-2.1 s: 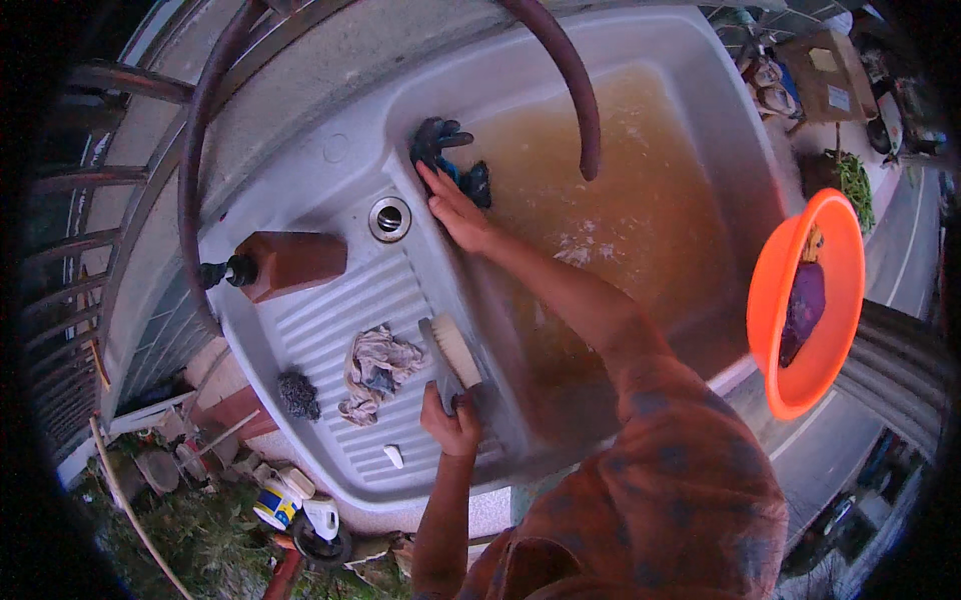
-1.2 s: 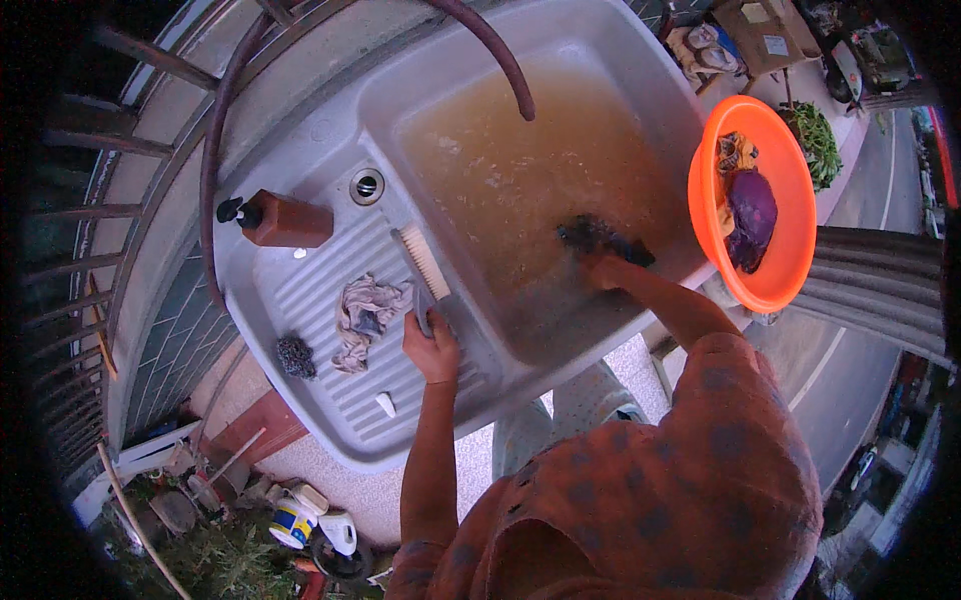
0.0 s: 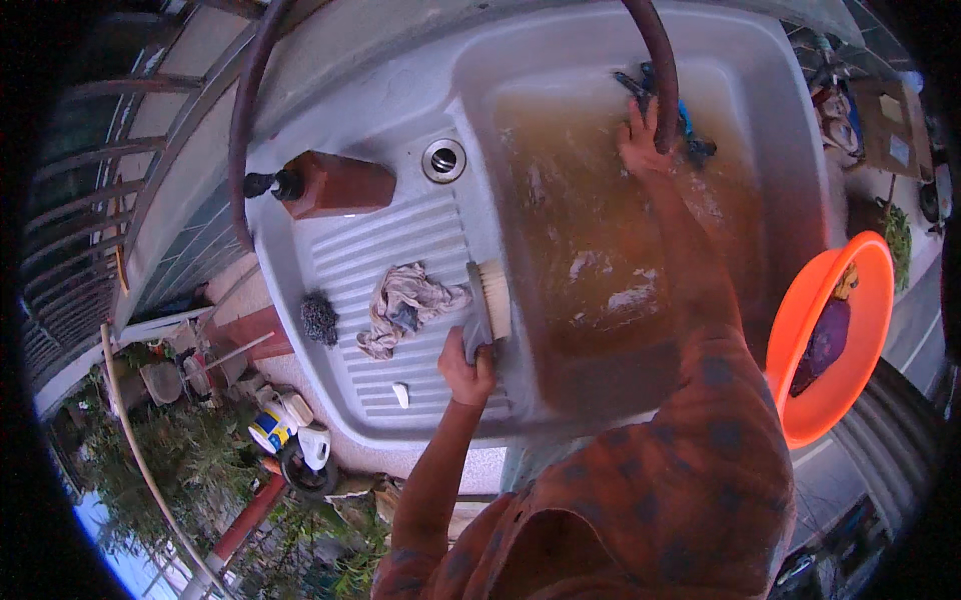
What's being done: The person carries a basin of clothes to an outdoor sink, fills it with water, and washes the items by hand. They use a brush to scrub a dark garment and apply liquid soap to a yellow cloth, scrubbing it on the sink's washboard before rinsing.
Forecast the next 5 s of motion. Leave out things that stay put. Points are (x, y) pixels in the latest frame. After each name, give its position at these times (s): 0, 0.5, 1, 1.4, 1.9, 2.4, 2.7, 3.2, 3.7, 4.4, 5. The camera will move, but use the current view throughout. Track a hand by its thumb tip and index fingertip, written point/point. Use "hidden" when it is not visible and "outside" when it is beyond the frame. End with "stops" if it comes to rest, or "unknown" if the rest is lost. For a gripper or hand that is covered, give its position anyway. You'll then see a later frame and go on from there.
gray scrub brush with white bristles: (485, 307) (494, 268) (496, 209) (489, 206) (475, 213) (435, 236) (423, 265) (486, 282) (496, 281) (334, 237) (315, 230)
blue and black work glove: (671, 114) (554, 183) (605, 286) (644, 240) (684, 134) (742, 24) (708, 22) (743, 64) (761, 81) stops
left hand: (480, 342)/(469, 332) (485, 311)/(476, 304) (489, 254)/(488, 251) (485, 244)/(483, 247) (467, 257)/(462, 260) (434, 269)/(430, 269) (426, 297)/(424, 296) (475, 321)/(467, 314) (511, 308)/(523, 310) (342, 268)/(320, 249) (359, 280)/(332, 246)
right hand: (618, 129)/(633, 102) (538, 240)/(524, 209) (628, 291)/(614, 263) (667, 236)/(678, 201) (700, 121)/(708, 121) (721, 21)/(752, 11) (685, 42)/(717, 14) (722, 78)/(758, 55) (569, 289)/(567, 274) (499, 269)/(498, 249) (448, 273)/(454, 265)

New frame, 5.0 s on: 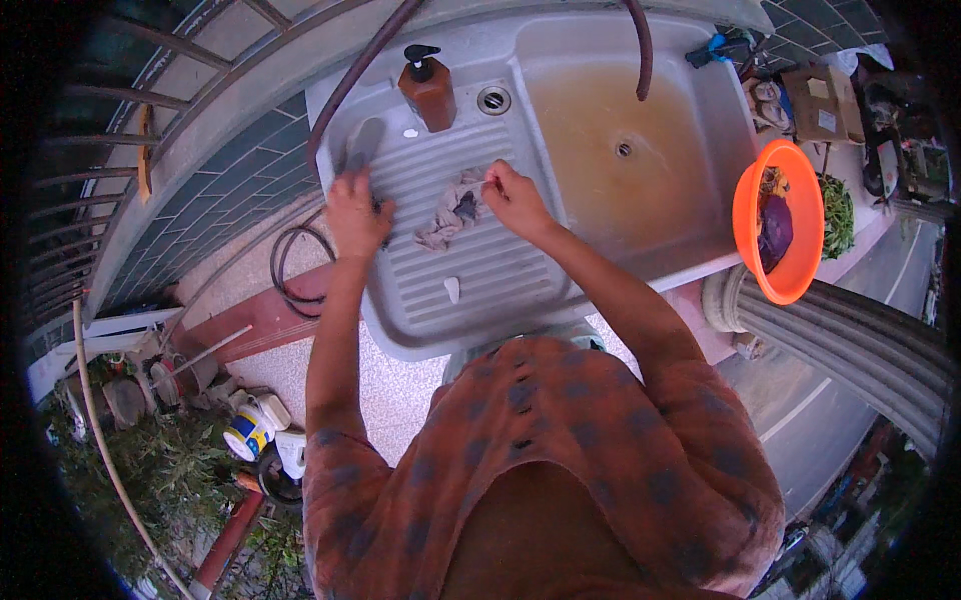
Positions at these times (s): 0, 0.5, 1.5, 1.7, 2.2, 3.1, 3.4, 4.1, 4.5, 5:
pale pinkish-gray garment with dark patch: (458, 207) (474, 191) (462, 222) (471, 211) (451, 208) (469, 230) (469, 230) (469, 230) (471, 218) (468, 211)
left hand: (391, 207)/(372, 169) (420, 182)/(433, 186) (445, 248)/(439, 233) (451, 252)/(446, 238) (421, 242)/(410, 220) (435, 54)/(443, 54) (444, 54)/(450, 54) (426, 56)/(419, 41) (460, 248)/(453, 243) (461, 253)/(453, 244)
right hand: (487, 190)/(491, 184) (520, 145)/(522, 147) (492, 227)/(483, 215) (479, 233)/(460, 217) (509, 211)/(502, 192) (492, 55)/(462, 50) (503, 61)/(474, 60) (504, 75)/(477, 74) (486, 267)/(474, 237) (521, 228)/(516, 194)

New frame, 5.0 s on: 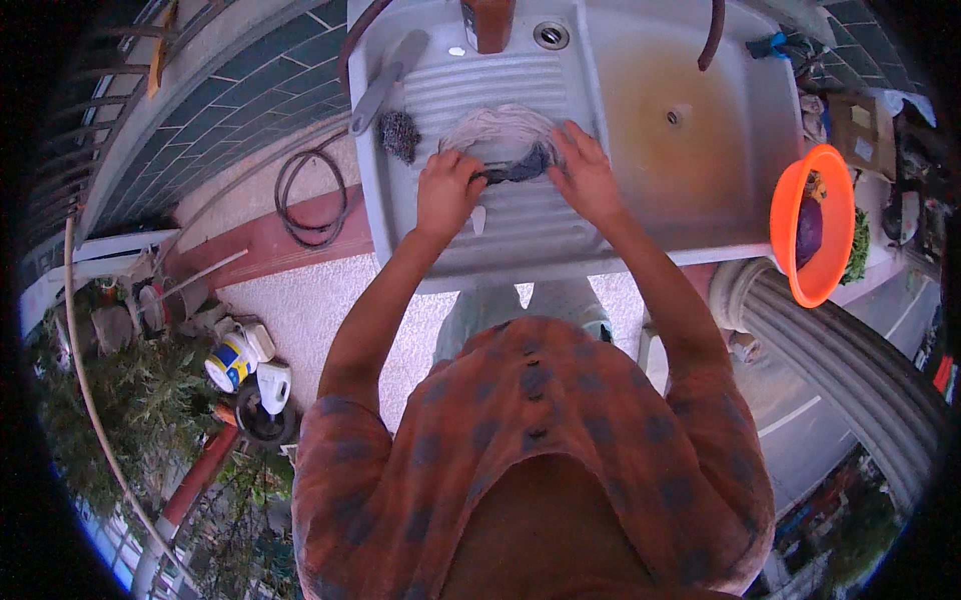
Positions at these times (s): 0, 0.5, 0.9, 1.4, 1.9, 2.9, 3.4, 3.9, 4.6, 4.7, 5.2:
pale pinkish-gray garment with dark patch: (502, 144) (494, 153) (506, 148) (503, 114) (514, 170) (519, 207) (515, 138) (515, 89) (518, 180) (512, 128) (518, 92)
small white soap piece: (478, 219) (444, 243) (443, 218) stops
left hand: (485, 188)/(478, 177) (442, 229)/(438, 220) (485, 134)/(481, 110) (492, 117)/(484, 86) (504, 171)/(495, 137) (509, 189)/(501, 155) (505, 149)/(501, 113) (507, 120)/(503, 88) (502, 185)/(504, 160) (498, 149)/(500, 119) (505, 124)/(507, 100)
right hand: (553, 172)/(555, 136) (545, 157)/(539, 143) (531, 157)/(523, 151) (507, 125)/(508, 122) (514, 173)/(513, 168) (516, 188)/(513, 178) (510, 137)/(511, 129) (511, 116)/(512, 106) (510, 178)/(507, 166) (507, 136)/(505, 127) (510, 121)/(510, 110)

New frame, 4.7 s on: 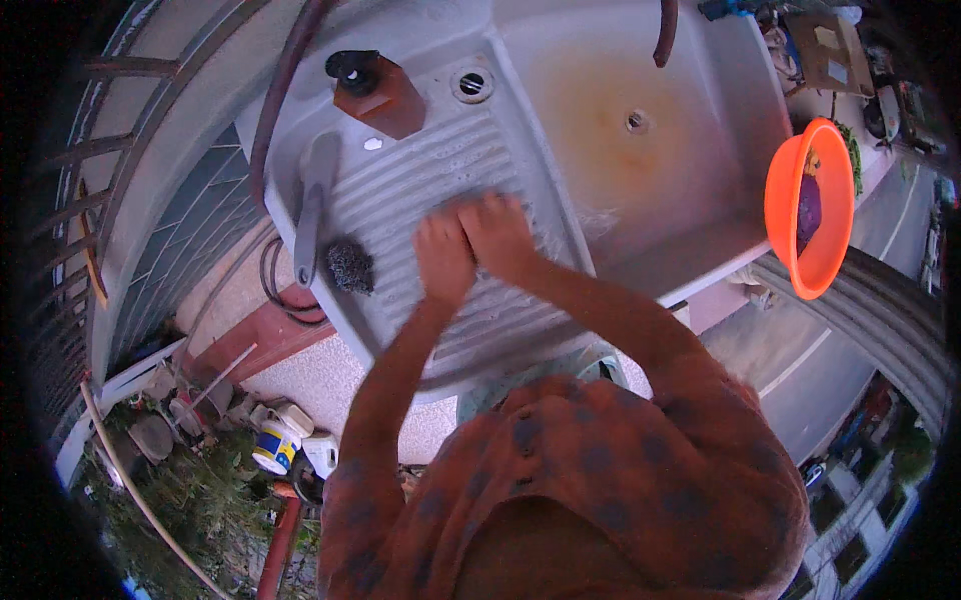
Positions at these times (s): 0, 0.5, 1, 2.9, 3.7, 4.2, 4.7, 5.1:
pale pinkish-gray garment with dark patch: (468, 211) (463, 167) (450, 140) (462, 169) (447, 117) (458, 135) (465, 165) (465, 131)
left hand: (463, 231)/(454, 201) (461, 203)/(455, 177) (447, 169)/(441, 148) (464, 191)/(455, 164) (443, 147)/(432, 121) (456, 166)/(450, 143) (463, 190)/(454, 162) (459, 152)/(449, 120)
right hand: (466, 218)/(461, 209) (466, 197)/(462, 184) (450, 163)/(452, 157) (463, 180)/(462, 173) (442, 146)/(445, 139) (459, 164)/(459, 156) (463, 184)/(462, 175) (463, 146)/(461, 133)

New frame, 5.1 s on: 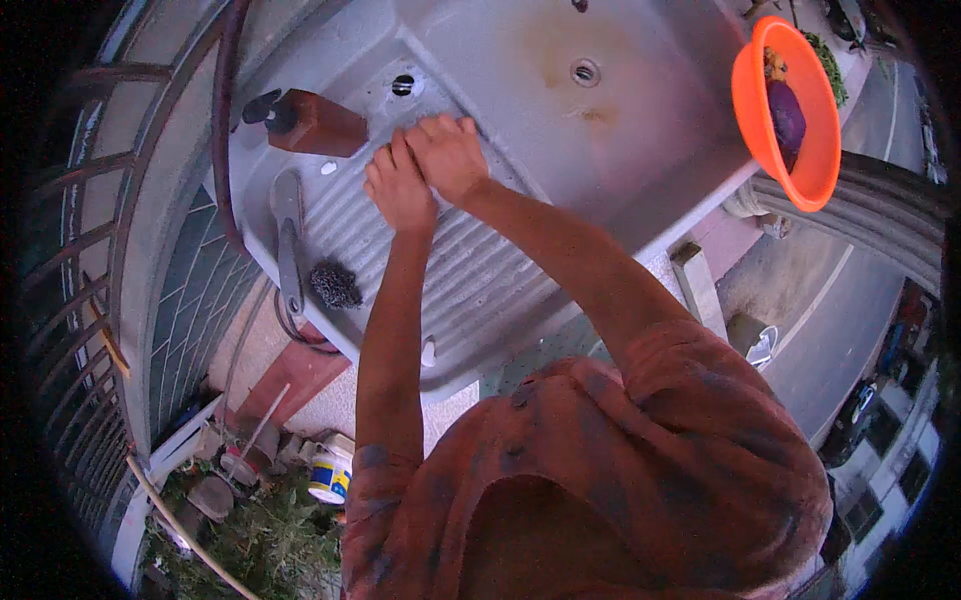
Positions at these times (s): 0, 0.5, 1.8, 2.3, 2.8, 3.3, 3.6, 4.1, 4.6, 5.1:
pale pinkish-gray garment with dark patch: (419, 142) (502, 222) (613, 65) (566, 93) (414, 234) (411, 204) (443, 149) (703, 102) (703, 102) (431, 258)
yellow underwear with lettered waistband: (773, 67) (773, 67) (773, 67) (773, 67) (773, 67) (773, 67) (773, 67) (773, 67) (730, 55) (779, 66)
purple garment: (785, 117) (785, 117) (785, 117) (785, 117) (785, 117) (785, 117) (785, 117) (772, 96) (791, 134) (791, 134)
left hand: (419, 164)/(400, 137) (452, 230)/(447, 201) (534, 38)/(538, 44) (473, 97)/(469, 91) (387, 252)/(378, 222) (385, 220)/(372, 208) (397, 170)/(395, 145) (622, 97)/(628, 79) (682, 105)/(663, 85) (464, 209)/(451, 182)
right hand: (420, 157)/(416, 146) (481, 225)/(474, 199) (502, 129)/(511, 111) (503, 124)/(493, 122) (560, 145)/(553, 125) (572, 116)/(566, 85) (635, 141)/(622, 112) (752, 121)/(768, 78) (710, 62)/(717, 44) (768, 62)/(764, 47)

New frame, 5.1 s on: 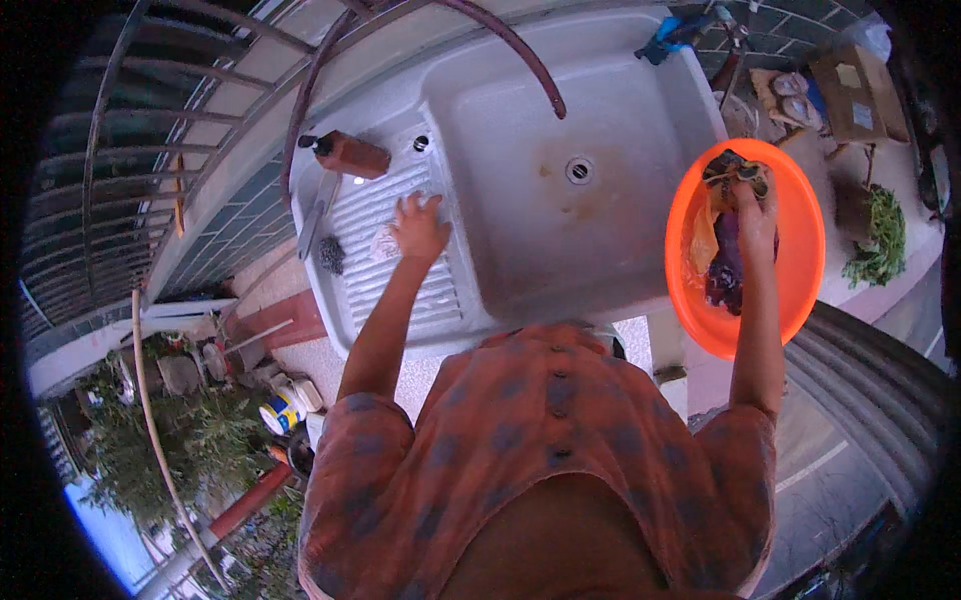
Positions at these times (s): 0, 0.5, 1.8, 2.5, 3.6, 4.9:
pale pinkish-gray garment with dark patch: (389, 240) (354, 259) (315, 338) stops
yellow underwear with lettered waistband: (730, 180) (754, 166) (376, 245) (396, 210) (360, 223) (413, 238)
left hand: (443, 224)/(441, 202) (362, 255)/(363, 236) (412, 269)/(402, 238) (329, 229)/(338, 220) (292, 227)/(300, 221) (378, 219)/(385, 217)
right hand: (739, 179)/(744, 164) (776, 166)/(785, 152) (402, 206)/(403, 193) (508, 134)/(519, 134) (548, 145)/(553, 131) (474, 171)/(478, 155)

